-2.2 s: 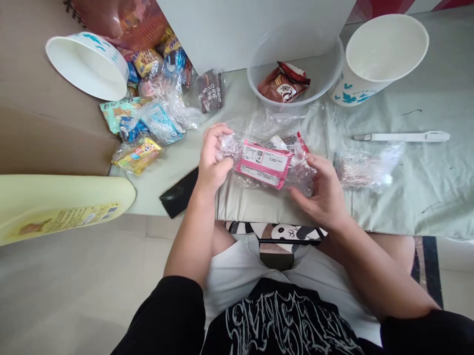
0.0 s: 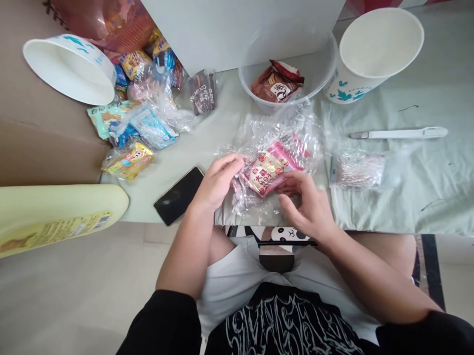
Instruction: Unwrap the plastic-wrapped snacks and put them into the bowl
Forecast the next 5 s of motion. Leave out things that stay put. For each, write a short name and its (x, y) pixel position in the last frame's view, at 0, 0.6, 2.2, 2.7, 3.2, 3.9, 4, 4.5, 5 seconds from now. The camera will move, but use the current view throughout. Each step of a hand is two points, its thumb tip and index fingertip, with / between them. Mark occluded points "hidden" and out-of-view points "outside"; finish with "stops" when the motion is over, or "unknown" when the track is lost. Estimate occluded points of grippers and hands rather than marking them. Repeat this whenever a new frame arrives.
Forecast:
pink wafer packet: (276, 166) (304, 155) (453, 96) (386, 23) outside (280, 68) (284, 69) stops
dark red snack packet: (263, 173) (294, 169) (382, 170) (418, 80) outside outside outside (322, 43) (322, 43)
clear plastic wrap: (256, 187) (260, 192) (203, 178) (198, 165) (204, 162) (206, 161) (213, 162) (211, 184) (255, 180)
left hand: (246, 159)/(240, 173) (247, 150)/(249, 176) (174, 135)/(185, 153) (166, 131)/(177, 144) (181, 127)/(190, 142) (183, 124)/(190, 145) (183, 125)/(191, 146) (174, 153)/(200, 183) (166, 120)/(237, 132)
right hand: (279, 197)/(278, 180) (305, 183)/(317, 158) (408, 134)/(399, 135) (399, 44)/(388, 24) outside (291, 40)/(284, 28) (309, 2)/outside (271, 188)/(270, 129) (328, 162)/(336, 154)

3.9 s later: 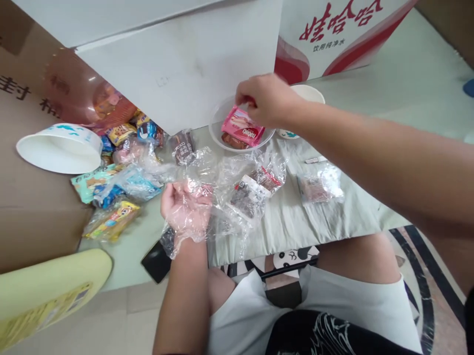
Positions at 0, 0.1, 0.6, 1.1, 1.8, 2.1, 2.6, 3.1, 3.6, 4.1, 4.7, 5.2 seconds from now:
dark red snack packet: (278, 71) (273, 72) (266, 111) stops
clear plastic wrap: (194, 207) (201, 206) (202, 229) (239, 217) (246, 225) (244, 224) (240, 205) (242, 230) (231, 240) (260, 215) (265, 227) (264, 217)
left hand: (171, 179)/(179, 196) (171, 181)/(179, 197) (165, 211)/(191, 229) (156, 183)/(218, 178) (203, 202)/(223, 191) (212, 204)/(229, 197) (180, 217)/(189, 224) (154, 211)/(187, 223) (215, 216)/(222, 191) (199, 215)/(223, 176) (247, 215)/(246, 210) (247, 209)/(251, 207)
right hand: (245, 111)/(238, 106) (250, 92)/(242, 86) (252, 224)/(241, 178) (295, 189)/(299, 182) (282, 214)/(276, 190) (283, 208)/(276, 209) (301, 206)/(304, 175) (312, 225)/(318, 235) (340, 240)/(315, 211) (286, 216)/(298, 181) (292, 218)/(284, 229) (284, 209)/(282, 208)

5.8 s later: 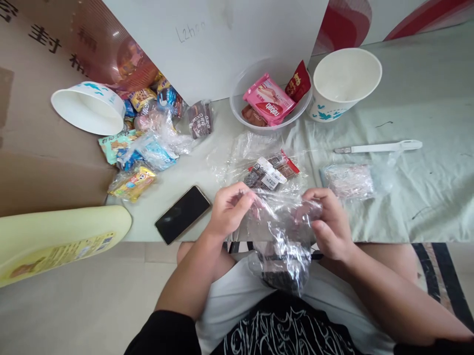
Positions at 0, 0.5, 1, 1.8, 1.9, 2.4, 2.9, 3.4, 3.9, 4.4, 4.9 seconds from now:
clear plastic wrap: (280, 227) (277, 206) (272, 206) (266, 213) (266, 211) (276, 218) (281, 199) (278, 199) (277, 202) stops
left hand: (255, 192)/(256, 207) (265, 194)/(260, 194) (264, 188)/(258, 190) (248, 182)/(253, 208) (261, 196)/(248, 211) (279, 215)/(270, 217) (268, 193)/(262, 199) (276, 202)/(268, 199) (274, 197)/(269, 203) (269, 191)/(263, 198) (257, 188)/(257, 196)
right hand: (301, 221)/(300, 207) (292, 209)/(299, 205) (288, 208)/(292, 212) (284, 208)/(300, 224) (282, 208)/(302, 217) (288, 210)/(289, 195) (285, 217)/(288, 174) (283, 204)/(288, 176) (284, 204)/(286, 188) (287, 205)/(303, 213) (289, 203)/(308, 212)

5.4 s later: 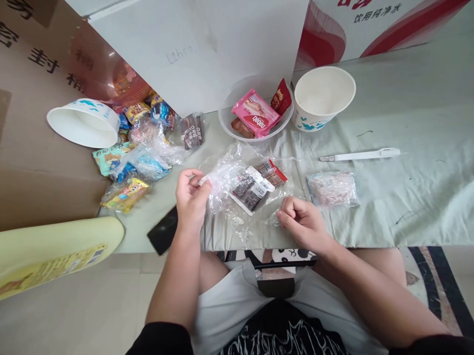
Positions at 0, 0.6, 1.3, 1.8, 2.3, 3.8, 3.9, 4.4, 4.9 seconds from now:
clear plastic wrap: (221, 185) (208, 186) (154, 171) (214, 218) (198, 217) hidden hidden hidden hidden
dark snack packets with red trim: (258, 185) (258, 185) (258, 185) hidden hidden (257, 188) (256, 188) (253, 194) (255, 197)
clear plastic wrap: (256, 182) (256, 182) (256, 182) (256, 182) (256, 182) (251, 175) (251, 175) (244, 187) (254, 194)
left hand: (211, 183)/(199, 176) (193, 182)/(179, 175) (159, 182)/(153, 191) (208, 229)/(207, 211) (191, 223)/(195, 206) (258, 211)/(263, 192) (259, 212)/(263, 193) (221, 185)/(195, 165) (254, 212)/(261, 218)

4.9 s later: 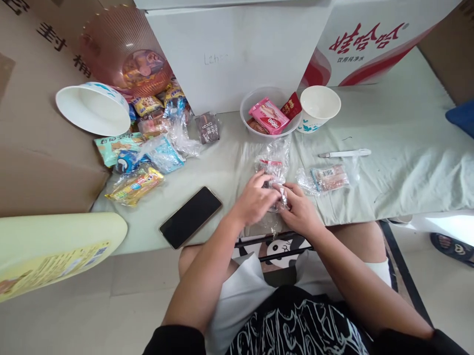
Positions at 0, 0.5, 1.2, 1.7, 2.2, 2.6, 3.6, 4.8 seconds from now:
dark snack packets with red trim: (272, 183) (269, 184) (280, 188) (251, 184) (268, 200) (265, 198) (274, 192) (270, 191)
clear plastic wrap: (271, 181) (269, 180) (280, 188) (251, 181) (269, 200) (266, 196) (274, 192) (270, 191)
black smartphone: (191, 217) (191, 217) (191, 217) (191, 217) (191, 217) (191, 217) (188, 220) (199, 174)
left hand: (276, 194)/(280, 200) (273, 180)/(259, 174) (288, 202)/(272, 170) (262, 175)/(241, 151) (272, 191)/(275, 175) (266, 192)/(270, 188) (273, 206)/(277, 190) (268, 198)/(277, 187)
right hand: (278, 203)/(271, 186) (278, 202)/(271, 189) (277, 185)/(272, 173) (273, 207)/(255, 197) (265, 229)/(257, 218) (267, 224)/(261, 226) (202, 207)/(199, 201) (273, 191)/(261, 188)

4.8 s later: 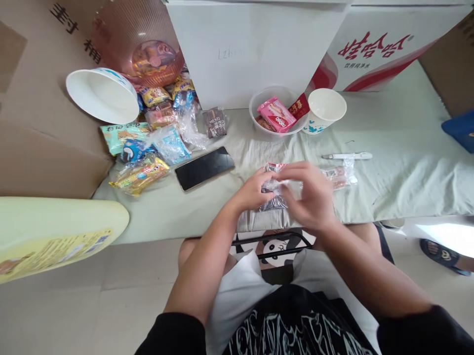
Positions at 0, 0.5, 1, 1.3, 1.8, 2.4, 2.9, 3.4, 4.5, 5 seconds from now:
dark snack packets with red trim: (275, 187) (277, 183) (281, 183) (264, 169) (265, 184) (271, 187) (283, 181) (282, 187) hidden (299, 81)
clear plastic wrap: (275, 187) (277, 183) (281, 183) (266, 169) (265, 184) (265, 184) (282, 185) (278, 202) (279, 183) (267, 173)
white utility knife: (348, 156) (353, 158) (293, 185) (303, 215) (377, 175) (377, 175) (377, 175) (377, 175) hidden hidden
left hand: (273, 194)/(282, 184) (274, 193)/(277, 178) (275, 194)/(272, 186) (265, 181)/(256, 172) (253, 174)/(252, 169) (253, 175)/(250, 167) (269, 191)/(258, 201) (274, 190)/(268, 177) (249, 172)/(250, 182) (256, 177)/(253, 185)
right hand: (283, 184)/(271, 181) (355, 163)/(360, 163) (291, 193)/(288, 204) (306, 222)/(303, 232) (369, 179)/(373, 171) (286, 202)/(284, 205) (314, 198)/(309, 203) (292, 212)/(288, 215) unknown

